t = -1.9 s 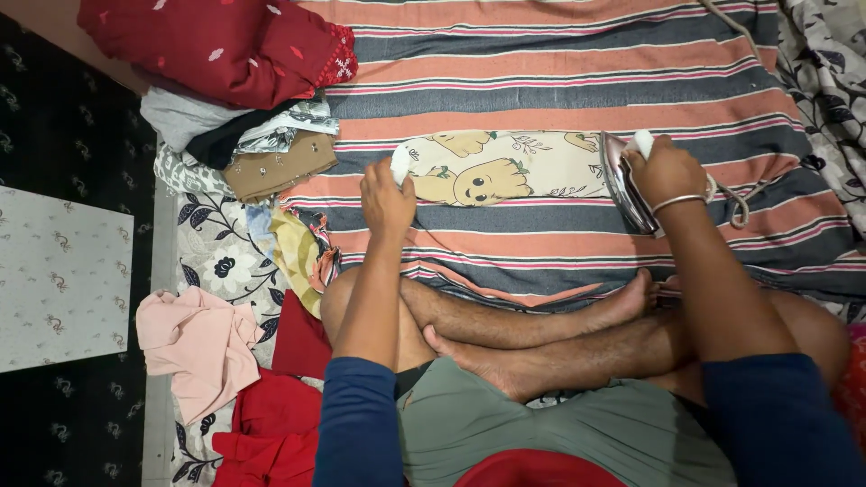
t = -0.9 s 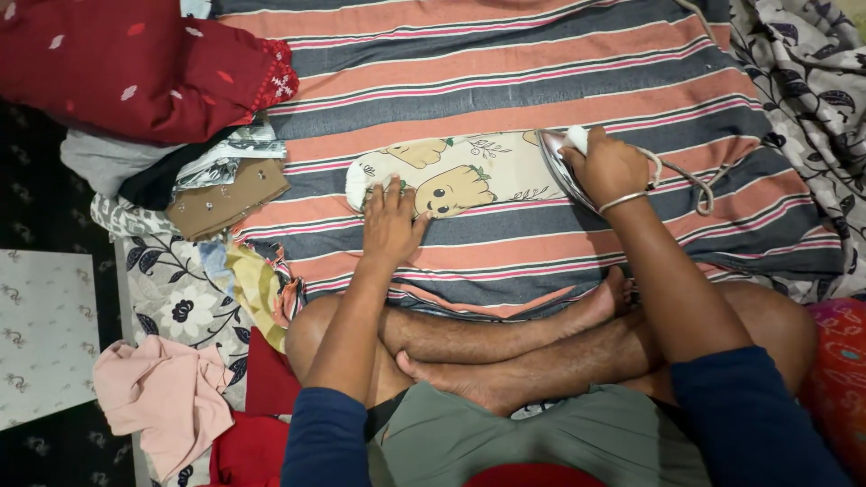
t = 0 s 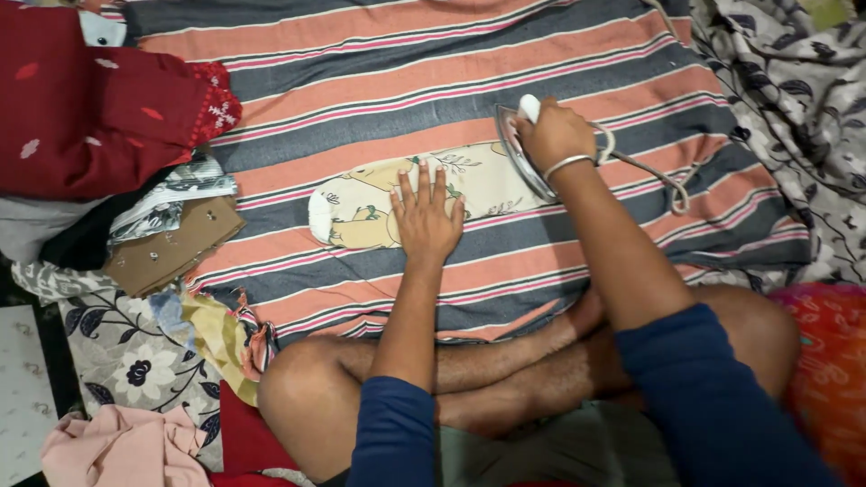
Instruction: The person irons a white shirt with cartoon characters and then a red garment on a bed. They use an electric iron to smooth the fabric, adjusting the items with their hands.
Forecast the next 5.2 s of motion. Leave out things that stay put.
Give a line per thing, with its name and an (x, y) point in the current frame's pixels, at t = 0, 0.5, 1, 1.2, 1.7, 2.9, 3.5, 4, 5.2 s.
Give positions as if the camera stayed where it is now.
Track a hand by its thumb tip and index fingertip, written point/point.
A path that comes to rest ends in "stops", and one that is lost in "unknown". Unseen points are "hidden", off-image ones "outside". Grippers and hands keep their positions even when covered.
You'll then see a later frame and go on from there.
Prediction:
electric iron with white handle: (529, 146) (551, 180) (542, 209) (539, 211) (499, 204) (571, 181) (608, 163) (636, 154) (666, 107)
left hand: (461, 198)/(438, 168) (456, 219)/(430, 187) (415, 253)/(399, 215) (406, 247)/(384, 214) (408, 227)/(388, 197) (406, 226)/(375, 195) stops
right hand: (515, 120)/(545, 117) (533, 158)/(561, 153) (529, 209)/(554, 186) (524, 211)/(547, 188) (483, 204)/(508, 186) (558, 158)/(593, 150) (600, 137)/(634, 132) (636, 124)/(661, 125) (684, 101)/(711, 100)

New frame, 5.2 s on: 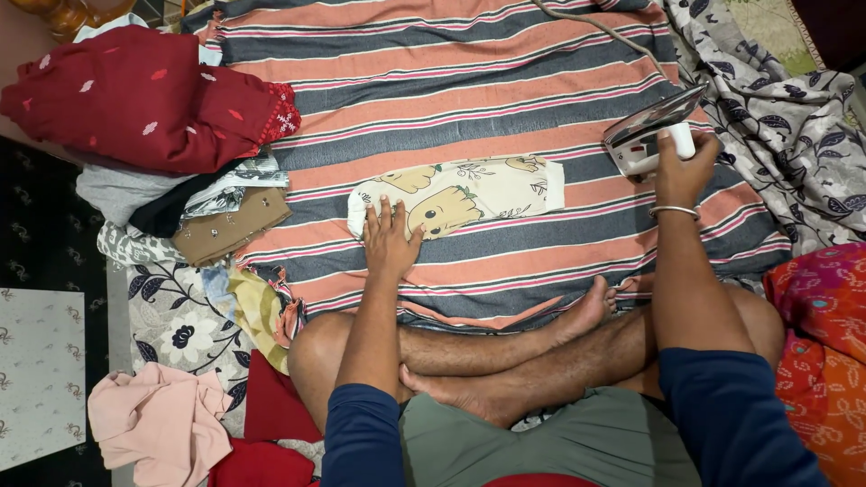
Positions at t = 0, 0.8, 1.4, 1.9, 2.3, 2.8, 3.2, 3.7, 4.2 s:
electric iron with white handle: (652, 137) (649, 140) (649, 140) (649, 140) (649, 140) (659, 134) (594, 170) (465, 214) (409, 200)
cream cartoon-print garment: (457, 196) (457, 196) (457, 196) (457, 196) (457, 196) (457, 196) (454, 196) (451, 183) (476, 189)
left hand: (423, 227)/(400, 201) (423, 229)/(399, 203) (422, 229)/(399, 202) (424, 229)/(400, 203) (419, 230)/(397, 205) (408, 221)/(395, 207) (362, 216)/(326, 211) (356, 215)/(348, 217) (354, 216)/(349, 219)
right hand: (667, 133)/(691, 134) (474, 244)/(480, 202) (527, 209)/(551, 178) (566, 199)/(583, 194) (636, 172)/(671, 179) (664, 144)/(682, 143) (603, 162)/(618, 149) (456, 210)/(475, 198) (393, 200)/(413, 186)

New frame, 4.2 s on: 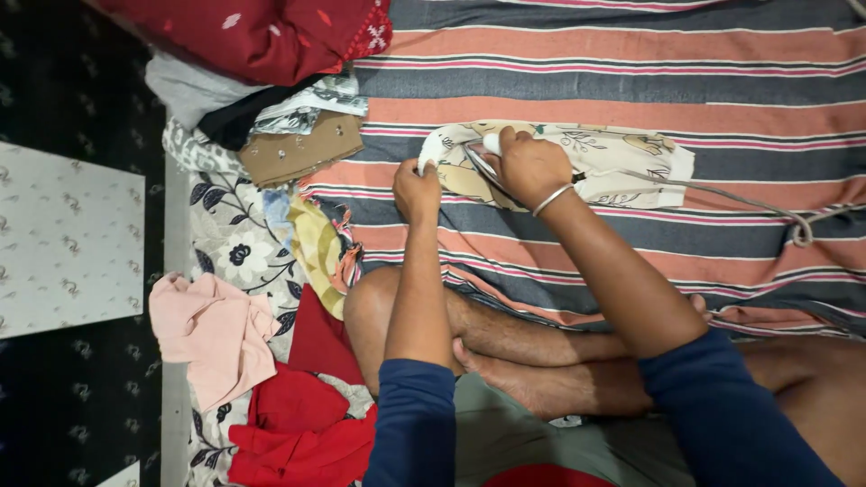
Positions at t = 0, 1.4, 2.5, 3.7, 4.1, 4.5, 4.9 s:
electric iron with white handle: (503, 162) (642, 196) (802, 121) (797, 130) stops
cream cartoon-print garment: (575, 160) (549, 166) (553, 159) (550, 160) (550, 156) (551, 156) (576, 163)
left hand: (430, 162)/(423, 164) (441, 164)/(421, 154) (450, 168)/(426, 153) (446, 164)/(422, 150) (443, 159)/(420, 149) (447, 161)/(430, 155) (465, 170)/(448, 156)
right hand: (484, 157)/(510, 145) (627, 175)/(659, 176) (812, 132)/(837, 130) (713, 150)/(744, 128) (656, 170)/(690, 154) (663, 173)/(686, 158) (712, 161)/(738, 142)

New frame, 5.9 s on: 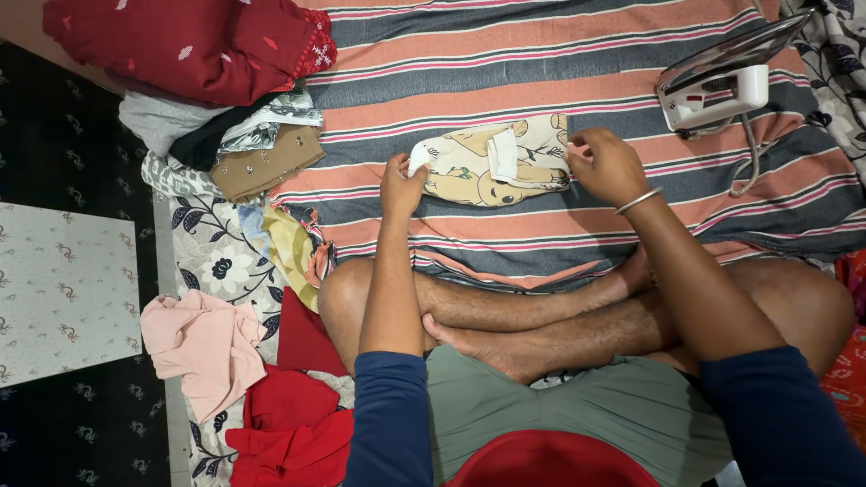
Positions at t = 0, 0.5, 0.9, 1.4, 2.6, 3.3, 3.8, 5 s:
cream cartoon-print garment: (498, 162) (488, 163) (482, 167) (494, 166) (500, 147) (162, 19) stops
red pants with navy cuffs: (306, 338) (306, 338) (306, 338) (306, 338) (306, 338) (306, 338) (292, 334) (537, 225)
left hand: (427, 166)/(404, 155) (424, 171)/(405, 160) (427, 169)/(408, 160) (445, 163)/(428, 147) (492, 139)/(498, 131) (265, 187)/(247, 184) (325, 336)/(294, 333) (505, 220)/(489, 205)
right hand: (565, 156)/(575, 141) (497, 182)/(508, 154) (519, 157)/(522, 136) (533, 174)/(550, 137) (569, 193)/(583, 174) (570, 196)/(584, 176) (551, 192)/(565, 173) (555, 196)/(566, 176)

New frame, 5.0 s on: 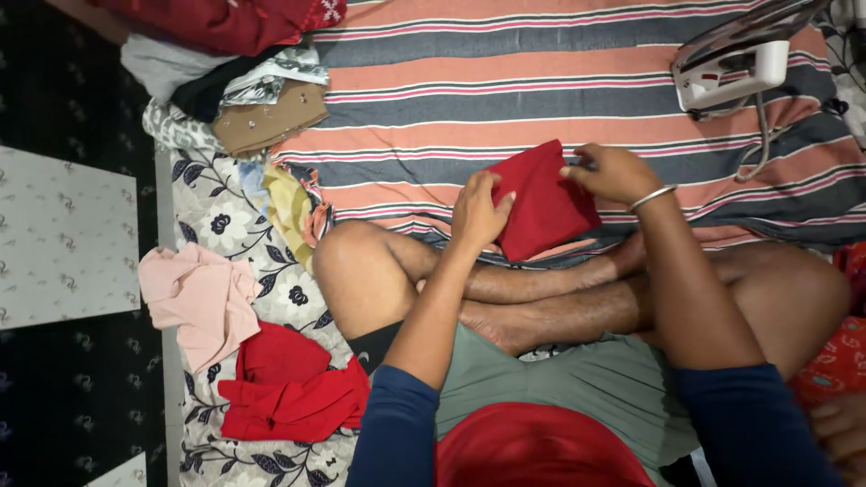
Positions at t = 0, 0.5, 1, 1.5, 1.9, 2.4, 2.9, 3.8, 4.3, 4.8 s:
red pants with navy cuffs: (544, 200) (556, 171) (522, 192) (518, 189) (518, 175) (520, 174) (539, 165) (574, 258) (540, 253) (455, 179)
left hand: (511, 194)/(496, 178) (512, 187)/(509, 181) (471, 176)/(483, 179) (486, 182)/(481, 178) (521, 212)/(503, 188) (493, 186)/(489, 160) (550, 217)/(534, 183) (532, 250)/(506, 205) (510, 233)/(502, 222) (225, 124)/(216, 128)
right hand: (565, 172)/(579, 152) (559, 160)/(572, 150) (555, 199)/(556, 178) (545, 185)/(549, 182) (530, 220)/(536, 192) (514, 224)/(520, 175) (584, 150)/(568, 149) (630, 250)/(624, 226) (584, 277)/(572, 243) (673, 224)/(669, 212)

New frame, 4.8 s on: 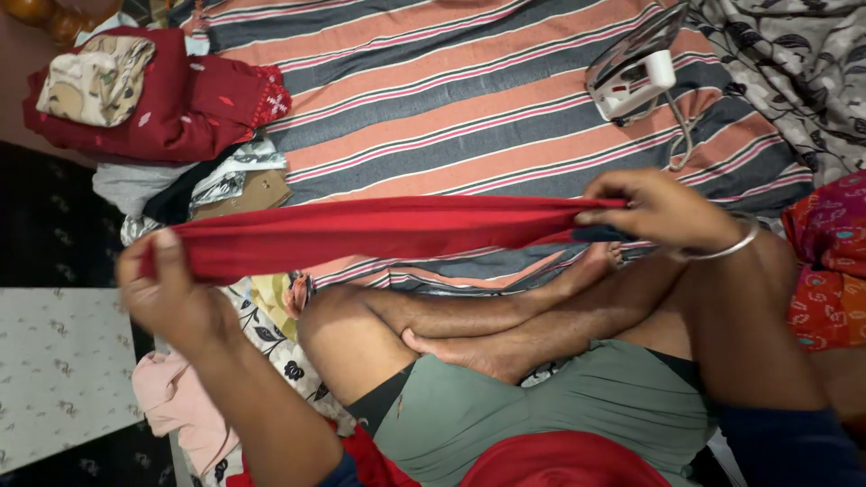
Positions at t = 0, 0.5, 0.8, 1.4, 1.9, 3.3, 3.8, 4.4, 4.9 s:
red pants with navy cuffs: (386, 230) (443, 214) (408, 164) (402, 165) (426, 167) (436, 178) (425, 180) (425, 161) (425, 161)
left hand: (168, 231)/(160, 236) (273, 190)/(275, 187) (334, 159)/(290, 150) (347, 209)/(342, 216) (316, 200)/(323, 195) (335, 141)/(321, 126) (323, 125)/(315, 119) (397, 125)/(379, 103) (374, 186)/(353, 161)
right hand: (584, 224)/(580, 214) (621, 133)/(628, 121) (555, 122)/(574, 95) (477, 237)/(480, 219) (541, 143)/(543, 136) (522, 110)/(532, 84) (527, 70)/(533, 69) (462, 111)/(471, 79) (514, 167)/(524, 129)

